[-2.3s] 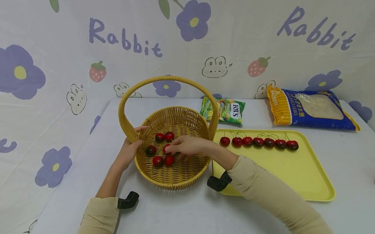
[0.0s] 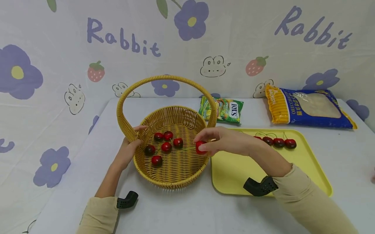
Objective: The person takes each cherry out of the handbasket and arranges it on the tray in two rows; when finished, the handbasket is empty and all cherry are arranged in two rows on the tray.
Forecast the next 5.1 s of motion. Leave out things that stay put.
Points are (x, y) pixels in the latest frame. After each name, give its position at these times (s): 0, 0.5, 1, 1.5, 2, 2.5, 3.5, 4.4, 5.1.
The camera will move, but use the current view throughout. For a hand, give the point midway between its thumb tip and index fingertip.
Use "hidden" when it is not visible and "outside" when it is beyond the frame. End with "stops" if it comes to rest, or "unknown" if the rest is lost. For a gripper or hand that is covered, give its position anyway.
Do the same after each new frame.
red cherry: (201, 148) (230, 163) (232, 165) (226, 161) stops
right hand: (200, 143) (227, 156) (230, 157) (225, 155) (224, 154) (225, 154) (231, 146) (191, 139) (171, 144)

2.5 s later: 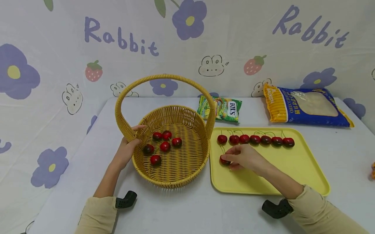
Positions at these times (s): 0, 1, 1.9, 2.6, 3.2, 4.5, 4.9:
red cherry: (155, 160) (155, 160) (155, 160) (155, 160) (152, 163) (159, 161) (168, 155)
right hand: (224, 153) (230, 145) (190, 139) (170, 143) (157, 155) (162, 155) (172, 149)

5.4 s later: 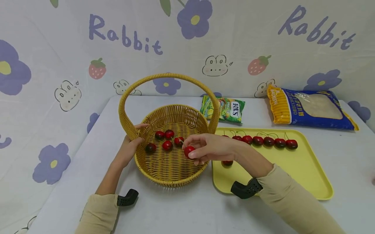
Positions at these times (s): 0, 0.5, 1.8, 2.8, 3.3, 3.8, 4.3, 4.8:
red cherry: (189, 152) (202, 157) (242, 163) (239, 160) stops
right hand: (189, 148) (203, 151) (238, 156) (235, 154) (236, 154) (240, 146) (222, 142) (193, 136)

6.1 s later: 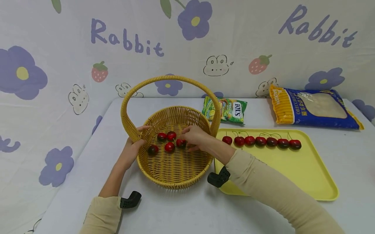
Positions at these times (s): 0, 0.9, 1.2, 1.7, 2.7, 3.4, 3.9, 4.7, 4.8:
red cherry: (181, 143) (182, 143) (183, 141) (177, 144) (207, 157) (233, 159) (250, 162) (253, 162) (253, 163)
right hand: (184, 133) (183, 141) (183, 138) (179, 141) (207, 151) (231, 153) (247, 155) stops

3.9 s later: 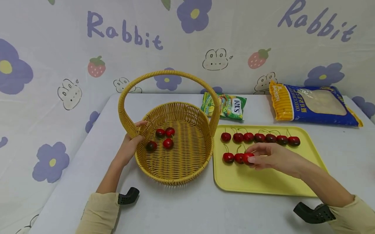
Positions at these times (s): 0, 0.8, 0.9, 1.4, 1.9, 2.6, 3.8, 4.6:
right hand: (245, 152) (247, 154) (247, 154) (247, 154) (248, 153) (248, 137) (188, 127) (173, 130)

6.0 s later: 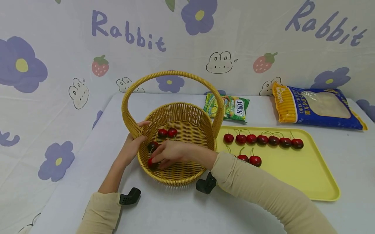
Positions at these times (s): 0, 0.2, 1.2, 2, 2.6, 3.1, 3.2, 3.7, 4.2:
red cherry: (152, 163) (152, 163) (175, 148) (200, 155) (224, 162) (245, 166) (250, 166) (266, 165) (268, 162)
right hand: (159, 157) (158, 160) (179, 145) (200, 150) (223, 155) (243, 158) (247, 158) (262, 157) (264, 156)

